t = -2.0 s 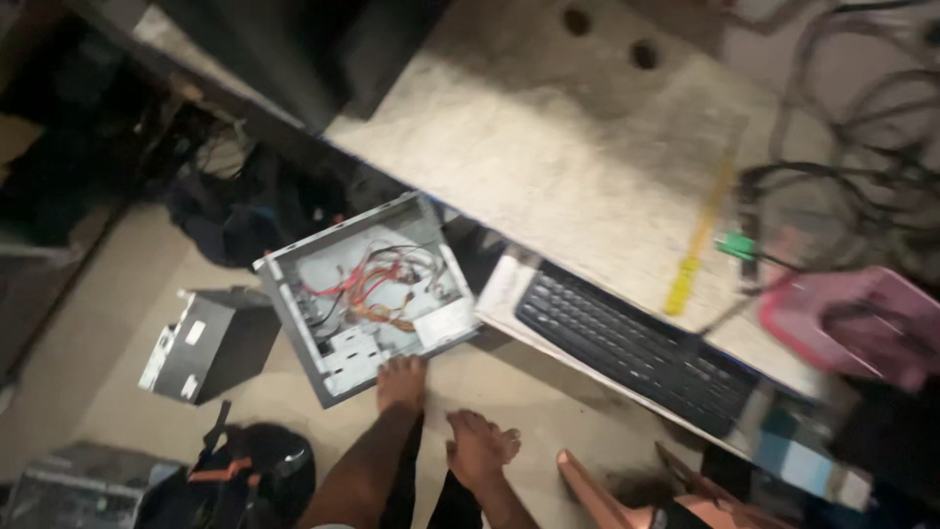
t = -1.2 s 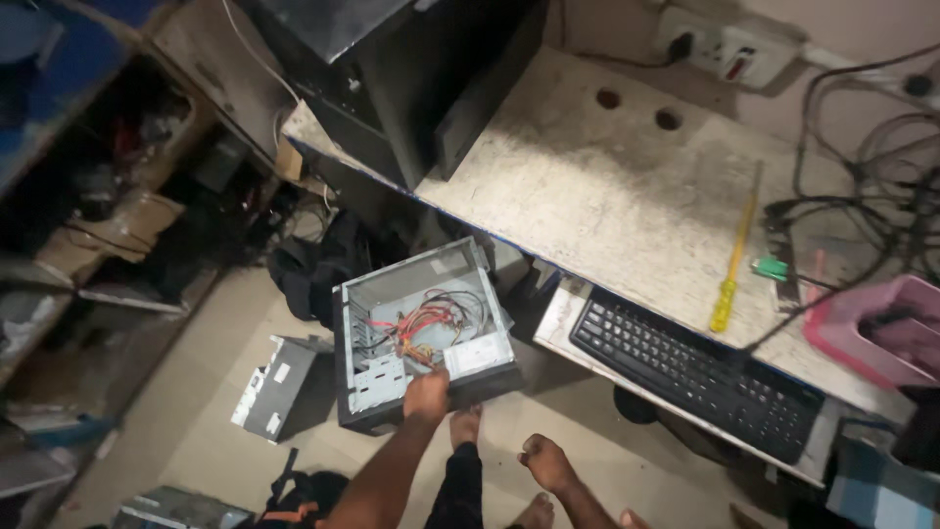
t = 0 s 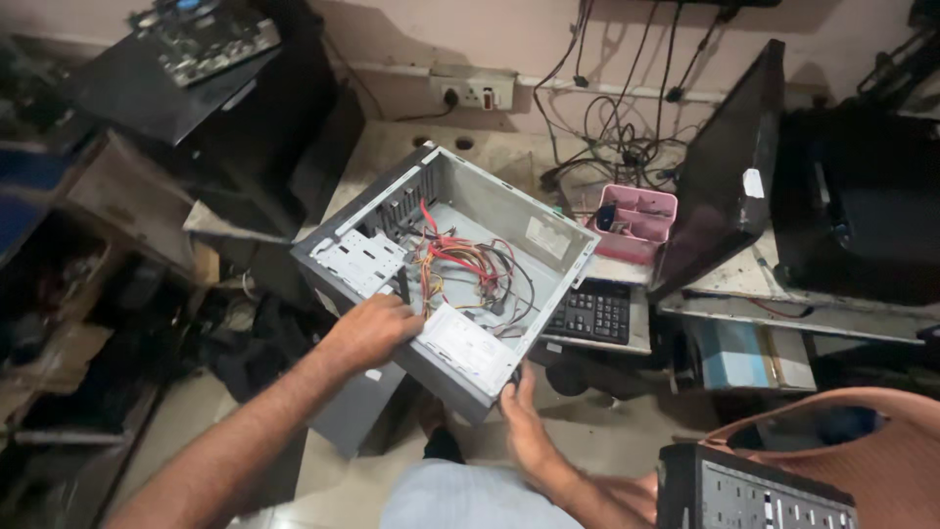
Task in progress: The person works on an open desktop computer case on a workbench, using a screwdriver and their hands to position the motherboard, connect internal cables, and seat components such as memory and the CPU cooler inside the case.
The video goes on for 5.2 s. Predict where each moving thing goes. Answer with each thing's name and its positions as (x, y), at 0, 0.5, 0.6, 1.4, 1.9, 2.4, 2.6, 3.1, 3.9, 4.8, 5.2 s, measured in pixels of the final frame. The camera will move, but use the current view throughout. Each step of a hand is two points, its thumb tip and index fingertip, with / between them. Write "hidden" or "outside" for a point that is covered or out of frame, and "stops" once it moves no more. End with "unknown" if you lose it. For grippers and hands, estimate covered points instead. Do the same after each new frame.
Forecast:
open desktop computer case: (448, 276) (425, 222) (418, 211) (425, 190) (419, 184) stops
metal I/O shield plate: (558, 204) (558, 204) (558, 204) (558, 204) (558, 204) (557, 232) (555, 249) (488, 196) (475, 142) (456, 150) (442, 143)
left hand: (399, 337)/(407, 330) (353, 249)/(359, 247) (349, 248)/(354, 245) (409, 261)/(416, 255) (416, 259)/(423, 249) (419, 268)/(425, 257) (424, 265)/(430, 256) (468, 202)/(482, 215) (452, 143)/(481, 153) (450, 158)/(475, 169) (446, 161)/(460, 149)
right hand: (510, 382)/(517, 353) (432, 345)/(461, 311) (423, 340)/(455, 308) (491, 280)/(505, 247) (554, 258)/(564, 251) (552, 248)/(569, 242) (569, 259)/(571, 273) (508, 223)/(503, 191) (505, 203)/(501, 184) (488, 164)/(488, 164) (484, 179)/(477, 178)

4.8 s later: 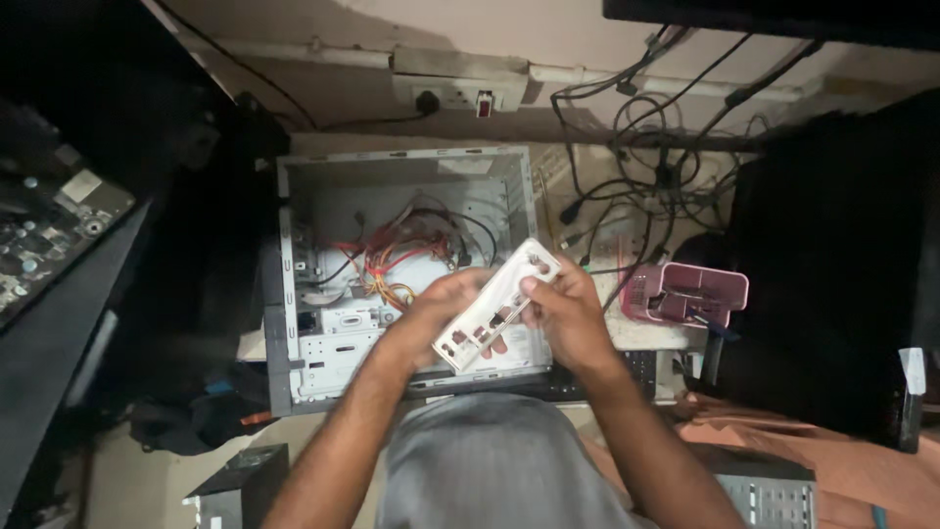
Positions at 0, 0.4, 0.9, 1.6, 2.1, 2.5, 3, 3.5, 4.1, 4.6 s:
metal I/O shield plate: (496, 306) (471, 286) (501, 247) hidden hidden hidden hidden hidden hidden hidden
left hand: (475, 291)/(506, 286) (477, 310)/(477, 249) (510, 242)/(502, 235) (475, 277)/(481, 275) (476, 286)/(476, 287) (474, 278)/(474, 281) (466, 282)/(470, 283) (474, 306)/(476, 303) (467, 320)/(471, 317) (466, 322)/(469, 313)
right hand: (526, 281)/(523, 274) (519, 297)/(506, 291) (594, 287)/(587, 275) (505, 315)/(500, 301) (498, 292)/(496, 276) (507, 295)/(503, 274) (499, 306)/(502, 286) (503, 309)/(497, 293) (533, 322)/(506, 311) (527, 323)/(505, 311)

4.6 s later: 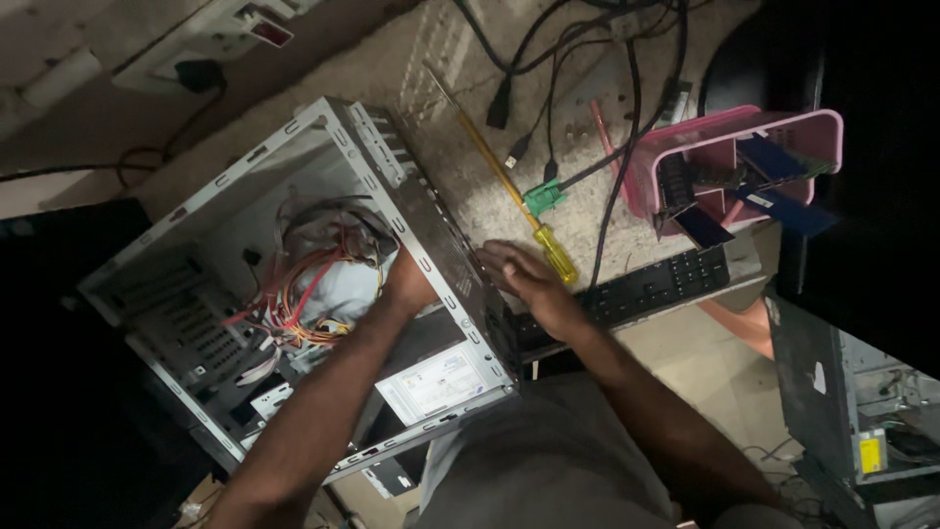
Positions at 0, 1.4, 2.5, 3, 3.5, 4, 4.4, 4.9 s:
left hand: (457, 265)/(457, 252) (412, 214)/(413, 200) (415, 218)/(410, 205) (409, 218)/(410, 214) (400, 208)/(400, 205) (396, 202)/(400, 195) (419, 222)/(415, 217) (423, 224)/(430, 225)
right hand: (509, 263)/(488, 244) (455, 214)/(447, 182) (447, 220)/(433, 187) (446, 223)/(430, 194) (449, 235)/(434, 190) (457, 229)/(443, 186) (454, 220)/(440, 184) (452, 221)/(442, 184)

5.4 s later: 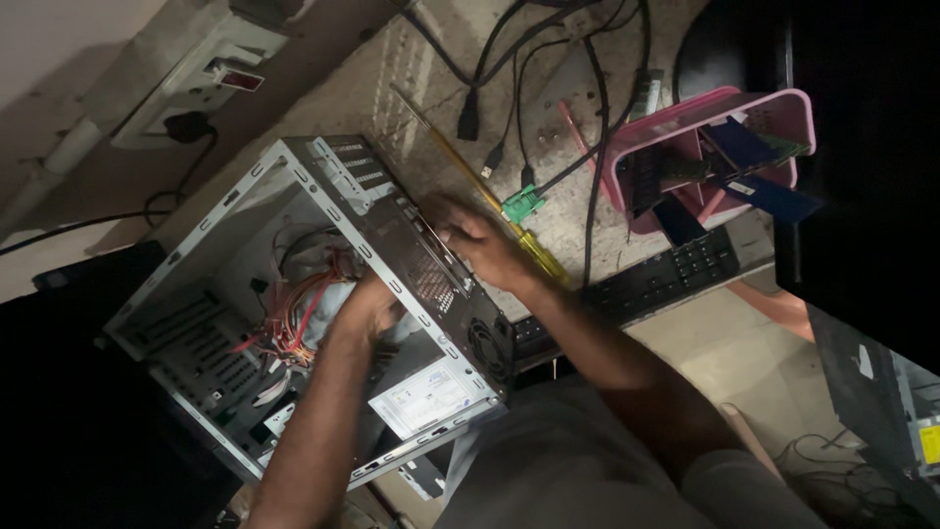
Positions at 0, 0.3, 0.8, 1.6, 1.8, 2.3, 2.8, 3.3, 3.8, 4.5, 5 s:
metal I/O shield plate: hidden hidden hidden hidden hidden (371, 267) (375, 284) (407, 273) (409, 268) (410, 261) (465, 249)
left hand: (420, 247)/(429, 256) (417, 252)/(428, 255) (421, 262)/(431, 264) (415, 269)/(417, 261) (410, 265)/(403, 245) (397, 279)/(392, 260) (368, 301)/(375, 270) (408, 270)/(414, 255) (405, 267)/(378, 229) (409, 274)/(402, 256) (467, 237)/(456, 222)
right hand: (440, 233)/(429, 196) (443, 232)/(430, 197) (441, 228)/(428, 198) (443, 274)/(434, 245) (436, 263)/(427, 243) (441, 248)/(439, 235) (464, 244)/(453, 229) (473, 240)/(463, 229) (473, 256)/(462, 241) (487, 241)/(479, 225) (498, 230)/(489, 214)

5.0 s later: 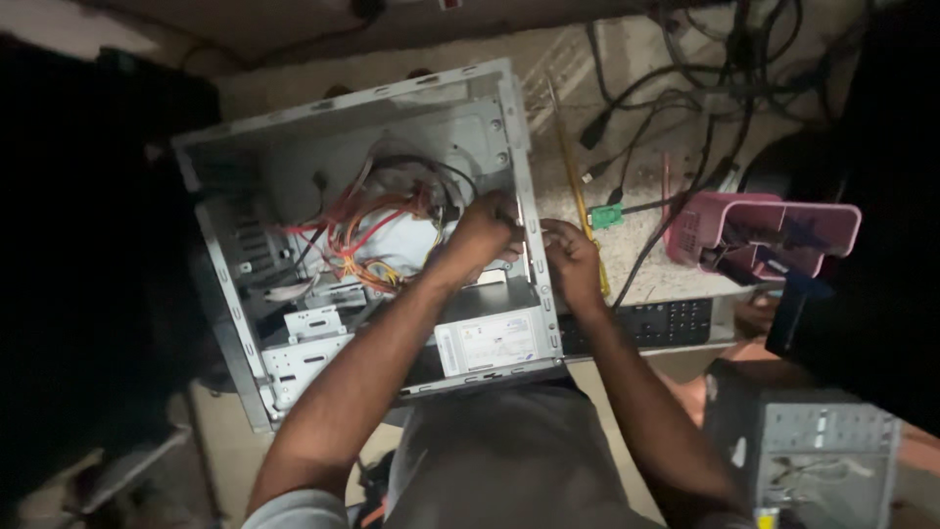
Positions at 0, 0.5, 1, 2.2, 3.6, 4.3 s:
metal I/O shield plate: (521, 242) (545, 214) (546, 211) (545, 207) (561, 205) (553, 210)
left hand: (530, 233)/(522, 217) (547, 222)/(545, 204) (552, 218)/(549, 192) (551, 208)/(533, 160) (558, 186)/(556, 178) (541, 192)/(546, 176)
right hand: (544, 241)/(539, 225) (558, 233)/(551, 222) (581, 218)/(562, 218) (584, 217)/(560, 220) (573, 190)/(574, 197) (570, 191)/(570, 188)

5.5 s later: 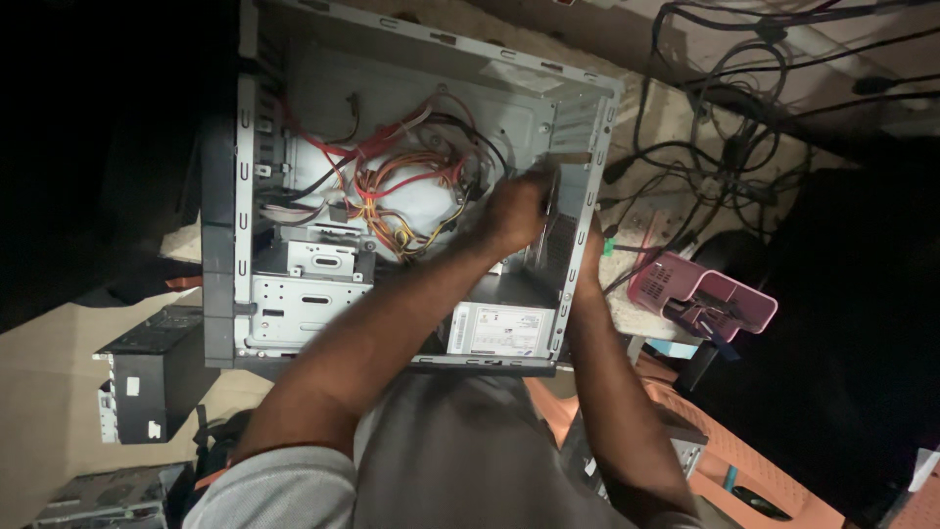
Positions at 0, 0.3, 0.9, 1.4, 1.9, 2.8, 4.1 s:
metal I/O shield plate: (545, 217) (545, 220) (546, 222) (542, 222) (524, 219) hidden hidden
left hand: (550, 208)/(553, 184) (549, 211)/(550, 186) (553, 216)/(561, 183) (530, 257)/(553, 187) (519, 248)/(534, 173) (546, 205)/(533, 208) (536, 221)/(531, 209)
right hand: (562, 215)/(560, 212) (561, 218)/(557, 215) (573, 215)/(566, 208) (561, 260)/(548, 248) (523, 231)/(526, 214) (541, 192)/(514, 176) (517, 232)/(519, 196)

